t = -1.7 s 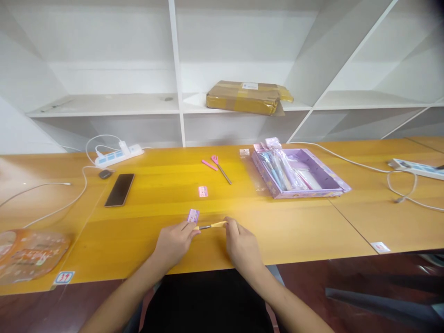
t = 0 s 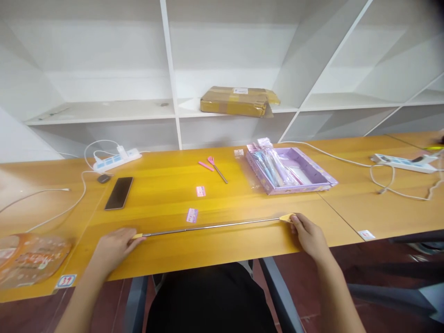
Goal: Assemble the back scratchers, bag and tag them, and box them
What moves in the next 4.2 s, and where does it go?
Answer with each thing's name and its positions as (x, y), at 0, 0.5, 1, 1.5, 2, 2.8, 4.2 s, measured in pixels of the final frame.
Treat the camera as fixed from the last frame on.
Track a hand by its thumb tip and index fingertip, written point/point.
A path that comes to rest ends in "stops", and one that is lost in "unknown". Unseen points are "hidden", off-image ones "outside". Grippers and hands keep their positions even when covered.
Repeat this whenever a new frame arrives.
yellow telescopic back scratcher: (210, 227) (213, 215) (198, 196) (191, 193) (194, 195) (201, 195) (226, 181)
clear plastic bag: (248, 171) (248, 171) (248, 171) (248, 171) (246, 168) (179, 188) (172, 192)
left hand: (143, 235)/(132, 241) (161, 230)/(162, 226) (181, 202)/(179, 202) (185, 199)/(187, 197) (188, 202)/(189, 200) (201, 216)/(202, 214) (174, 190)/(174, 195)
right hand: (292, 214)/(292, 225) (268, 207)/(268, 206) (219, 202)/(220, 189) (247, 178)/(253, 177) (249, 179)/(254, 179) (201, 215)/(204, 214) (227, 182)/(221, 186)

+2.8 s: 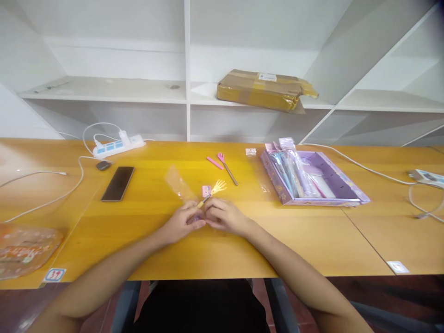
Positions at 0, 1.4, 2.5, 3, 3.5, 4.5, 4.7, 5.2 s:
yellow telescopic back scratcher: (207, 198) (239, 185) (207, 205) (199, 197) (195, 199) (189, 199) (189, 200) (187, 195)
clear plastic bag: (182, 188) (175, 191) (181, 196) (171, 188) (179, 195) (177, 193) (170, 190) (167, 189)
left hand: (205, 223)/(206, 219) (176, 189)/(177, 193) (192, 204)/(190, 199) (181, 192)/(180, 193) (188, 197)/(188, 198) (192, 202)/(196, 204) (191, 200)/(194, 202) (185, 194)/(187, 196)
right hand: (205, 221)/(208, 220) (240, 186)/(231, 190) (212, 209)/(209, 193) (216, 203)/(212, 197) (213, 207)/(210, 199) (206, 211)/(205, 200) (208, 211)/(206, 198) (215, 209)/(215, 204)

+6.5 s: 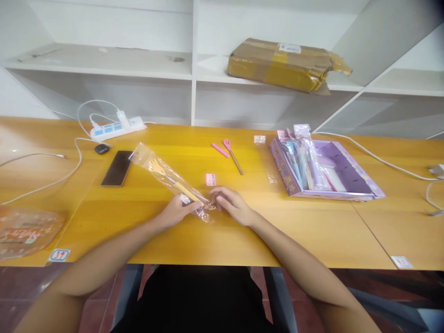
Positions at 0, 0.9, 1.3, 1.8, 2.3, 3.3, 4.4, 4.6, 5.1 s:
yellow telescopic back scratcher: (178, 183) (180, 182) (184, 185) (185, 187) (185, 188) (208, 211) (195, 247) stops
clear plastic bag: (172, 180) (173, 178) (178, 179) (178, 181) (180, 182) (210, 200) (194, 249) stops
purple paper tag: (198, 208) (198, 208) (198, 208) (198, 208) (198, 208) (198, 208) (204, 209) (212, 202) (203, 214)
left hand: (202, 202)/(205, 203) (204, 204)/(205, 206) (205, 209)/(206, 208) (207, 212)/(206, 213) (208, 217)/(207, 218) (203, 247)/(201, 250) (197, 198)/(197, 196) (198, 201)/(199, 197) (194, 191)/(196, 190)
right hand: (216, 199)/(209, 194) (211, 209)/(210, 207) (209, 209)/(210, 206) (210, 207)/(213, 206) (205, 214)/(213, 212) (218, 212)/(206, 206) (204, 219)/(203, 210) (209, 208)/(214, 205) (212, 217)/(209, 216)

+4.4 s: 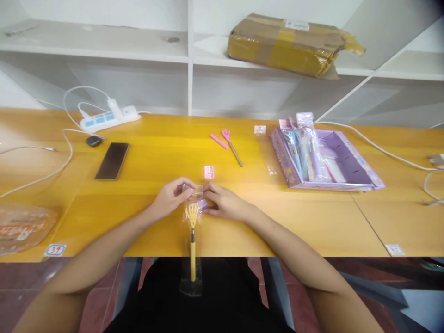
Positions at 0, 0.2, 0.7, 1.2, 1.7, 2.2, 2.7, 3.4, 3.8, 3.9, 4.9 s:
purple paper tag: (201, 203) (210, 195) (200, 208) (208, 182) (211, 180) (208, 182) (207, 184) (204, 188) stops
left hand: (194, 191)/(194, 189) (195, 194)/(196, 190) (192, 184)/(193, 183) (197, 190)/(202, 187) (197, 189)/(203, 184) (196, 193)/(198, 183) (197, 199)/(200, 186) (199, 200)/(204, 181) (197, 199)/(201, 178) stops
right hand: (202, 213)/(201, 203) (207, 201)/(212, 198) (210, 210)/(206, 209) (214, 186)/(213, 181) (216, 184)/(218, 181) (216, 185)/(212, 178) (217, 186)/(208, 177) (214, 191)/(204, 180) (213, 193)/(204, 179) (213, 193)/(203, 180) (213, 195)/(206, 184)

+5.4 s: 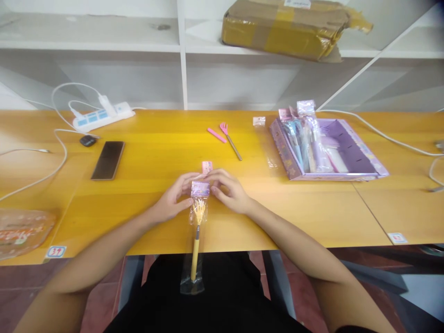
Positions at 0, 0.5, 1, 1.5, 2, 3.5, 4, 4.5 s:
yellow telescopic back scratcher: (197, 238) (196, 240) (195, 240) (195, 241) (191, 239) (395, 91) (322, 142) (328, 155)
clear plastic bag: (196, 238) (194, 241) (194, 241) (193, 242) (190, 239) (441, 64) (318, 135) (326, 150)
purple paper tag: (201, 189) (199, 191) (198, 191) (198, 192) (196, 192) outside (302, 108) hidden
left hand: (196, 200)/(200, 175) (196, 193)/(200, 182) (197, 192)/(198, 188) (197, 192)/(198, 185) (195, 192)/(194, 182) (203, 207)/(204, 209) stops
right hand: (213, 187)/(205, 182) (214, 193)/(205, 191) (214, 198)/(204, 203) (217, 199)/(203, 204) (224, 189)/(218, 198) (388, 91)/(374, 92) (314, 135)/(317, 133) (348, 126)/(339, 119)

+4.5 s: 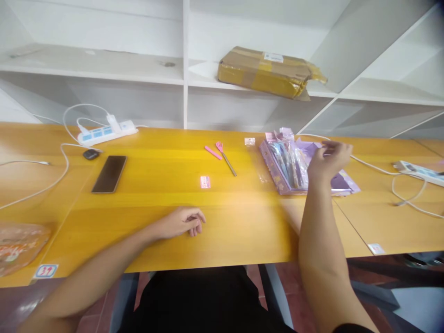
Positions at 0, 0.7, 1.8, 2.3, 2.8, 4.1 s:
pink handle grip: (213, 153) (209, 165) (190, 206) (165, 280) hidden hidden
pink-claw back scratcher with metal shaft: (226, 159) (220, 168) (199, 197) (218, 207) (215, 214) (214, 208)
left hand: (203, 221)/(203, 225) (195, 215)/(200, 222) (195, 201)/(193, 202) unknown
right hand: (323, 149)/(316, 144) (220, 165)/(218, 163) (197, 199)/(194, 192) (209, 196)/(205, 187) (211, 201)/(208, 196) (213, 191)/(211, 184)

